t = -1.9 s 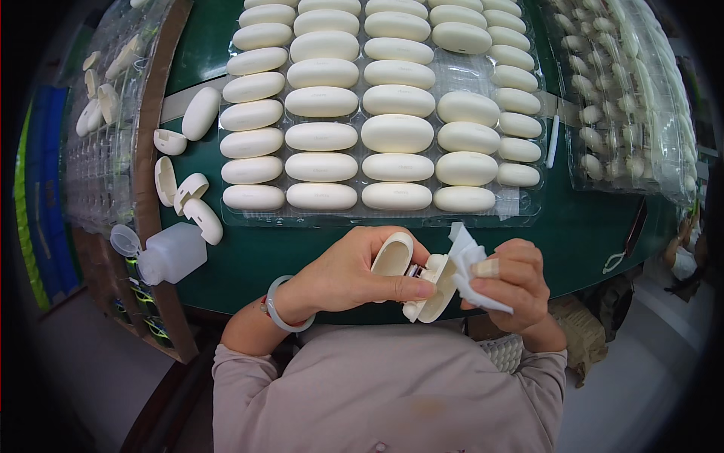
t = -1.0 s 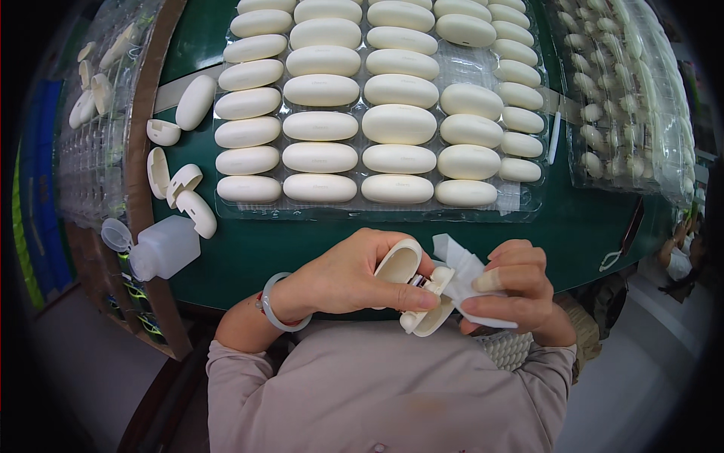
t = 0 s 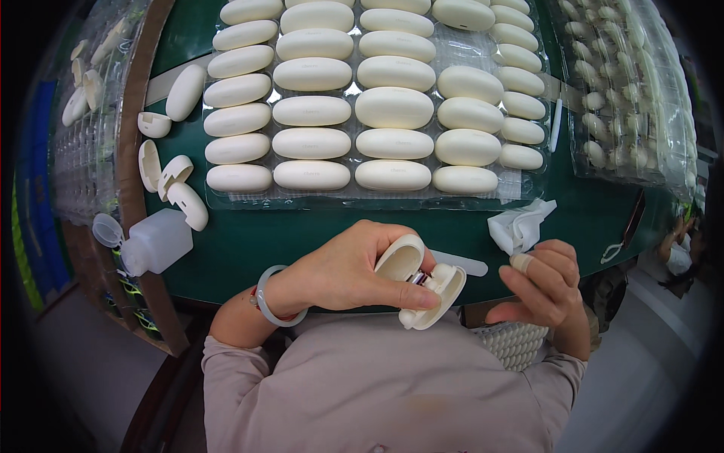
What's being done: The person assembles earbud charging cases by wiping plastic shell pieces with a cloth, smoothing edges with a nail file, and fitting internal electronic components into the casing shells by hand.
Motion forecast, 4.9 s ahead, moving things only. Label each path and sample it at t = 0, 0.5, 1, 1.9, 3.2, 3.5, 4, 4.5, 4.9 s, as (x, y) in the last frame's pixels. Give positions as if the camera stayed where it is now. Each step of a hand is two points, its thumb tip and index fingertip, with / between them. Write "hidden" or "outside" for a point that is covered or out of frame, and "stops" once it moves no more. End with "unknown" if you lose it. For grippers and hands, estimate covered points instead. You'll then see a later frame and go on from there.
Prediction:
cream outer case shell: (399, 260) (397, 256) (397, 251) (358, 213) (405, 221) (418, 216) (412, 212) (410, 214) (417, 219)
electronic case insert with hinged lid: (434, 297) (434, 296) (434, 288) (452, 217) (456, 215) (457, 211) (444, 212) stops
left hand: (439, 304)/(426, 277) (431, 295)/(427, 276) (434, 287)/(427, 270) (392, 212)/(400, 194) (407, 246)/(422, 199) (404, 261)/(434, 226) (419, 253)/(413, 164) (423, 257)/(414, 174) (419, 251)/(421, 174)
right hand: (485, 309)/(504, 265) (451, 323)/(457, 314) (466, 320)/(478, 286) (467, 225)/(439, 193) (464, 237)/(457, 185) (463, 234)/(458, 184) (450, 230)/(447, 181) (445, 235)/(443, 184) (446, 238)/(443, 188)

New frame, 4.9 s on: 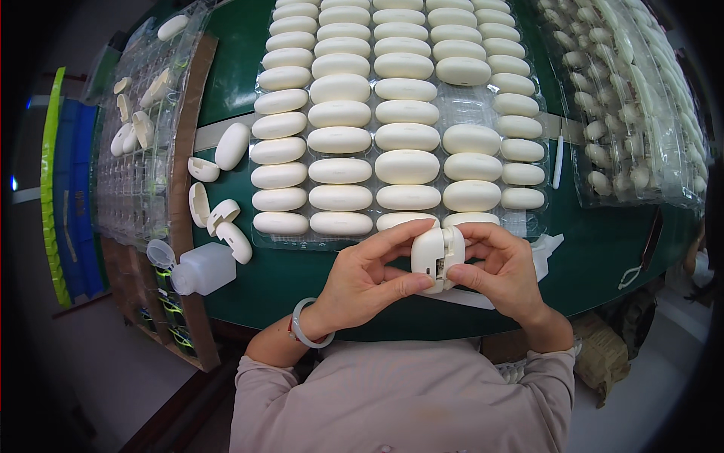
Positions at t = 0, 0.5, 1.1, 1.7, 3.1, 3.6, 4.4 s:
cream outer case shell: (427, 258) (427, 261) (429, 267) (425, 273) (420, 321) (418, 297) (447, 325)
electronic case insert with hinged lid: (452, 255) (453, 257) (452, 266) (447, 273) (433, 307) (438, 303) hidden
left hand: (428, 285)/(429, 221) (429, 285)/(431, 228) (429, 286)/(434, 229) (429, 280)/(433, 238) (428, 341)/(441, 238) (417, 337)/(439, 209) (447, 301)/(505, 241)
right hand: (452, 274)/(451, 232) (451, 276)/(452, 237) (461, 272)/(452, 248) (451, 272)/(447, 254) (439, 336)/(426, 299) (409, 360)/(432, 280) (470, 325)/(426, 306)

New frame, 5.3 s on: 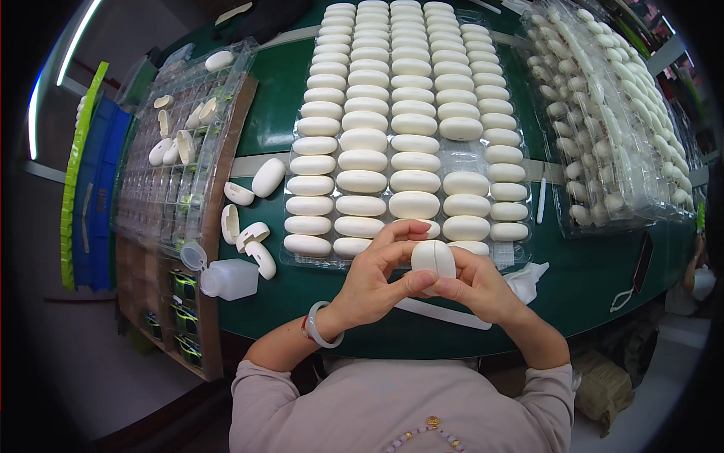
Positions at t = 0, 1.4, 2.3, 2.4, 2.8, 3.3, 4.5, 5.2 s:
cream outer case shell: (424, 263) (431, 265) (447, 286) (448, 286) (442, 306) hidden (465, 165) (465, 165)
electronic case insert with hinged lid: (445, 262) (449, 255) (462, 271) (463, 272) (448, 298) hidden (465, 160) (465, 160)
cream outer case shell: (509, 231) (509, 231) (509, 231) (509, 231) (509, 231) (506, 231) (435, 274) (426, 277)
left hand: (430, 279)/(434, 254) (410, 265)/(426, 237) (439, 292)/(417, 235) (440, 294)/(418, 236) (447, 314)/(459, 274) (467, 172)/(467, 154) (415, 254)/(438, 279) (411, 258)/(435, 279)
right hand: (442, 277)/(419, 257) (455, 277)/(431, 270) (515, 276)/(465, 266) (500, 292)/(469, 267) (463, 321)/(463, 279) (523, 246)/(531, 224) (571, 250)/(563, 236) (672, 143)/(673, 129)

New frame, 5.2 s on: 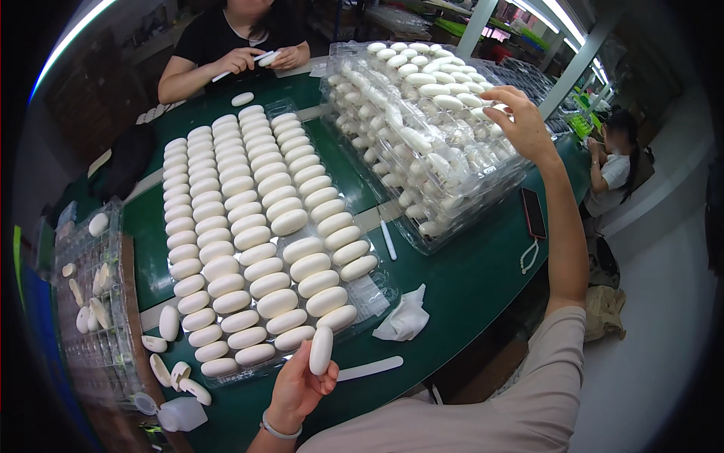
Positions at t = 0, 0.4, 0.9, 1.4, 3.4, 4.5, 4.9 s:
flat nail file: (366, 369) (366, 369) (366, 369) (366, 369) (366, 369) (354, 372) (388, 335)
cream outer case shell: (321, 350) (348, 365) (311, 362) (305, 363) (300, 366) (291, 389) (291, 399)
electronic case insert with hinged lid: (484, 114) (444, 100) (371, 321) (341, 346) (336, 344) (319, 366) (312, 373)
left hand: (298, 342)/(327, 349) (342, 365)/(347, 347) (335, 363)/(328, 341) (332, 363)/(323, 341) (311, 356)/(310, 341) (306, 377)/(309, 364) (302, 386)/(306, 371)
right hand: (486, 109)/(483, 96) (450, 105)/(446, 92) (383, 313)/(365, 309) (346, 344)/(333, 338) (351, 356)/(334, 332) (370, 381)/(356, 354) (397, 361)/(393, 345)

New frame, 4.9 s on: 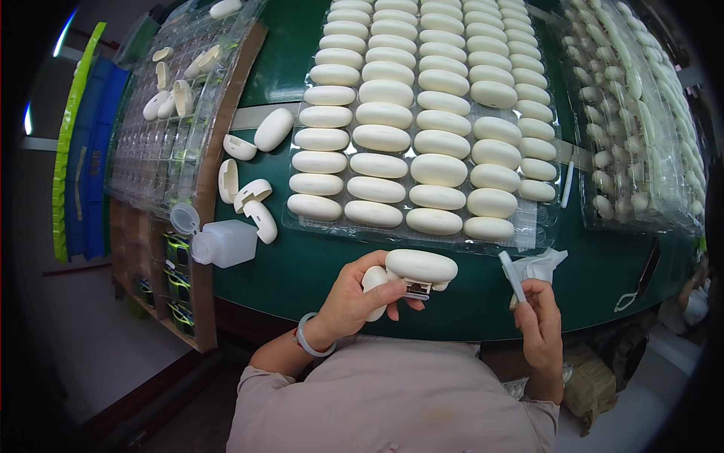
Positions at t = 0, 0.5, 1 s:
flat nail file: (512, 277) (516, 249) (498, 241)
cream outer case shell: (374, 288) (402, 295) (425, 288)
electronic case insert with hinged lid: (420, 272) (468, 291) (465, 287)
left hand: (406, 284)/(415, 266) (427, 268)/(444, 275) (459, 303)/(459, 288)
right hand: (503, 311)/(511, 291) (486, 292)/(476, 279) (490, 278)/(477, 262)

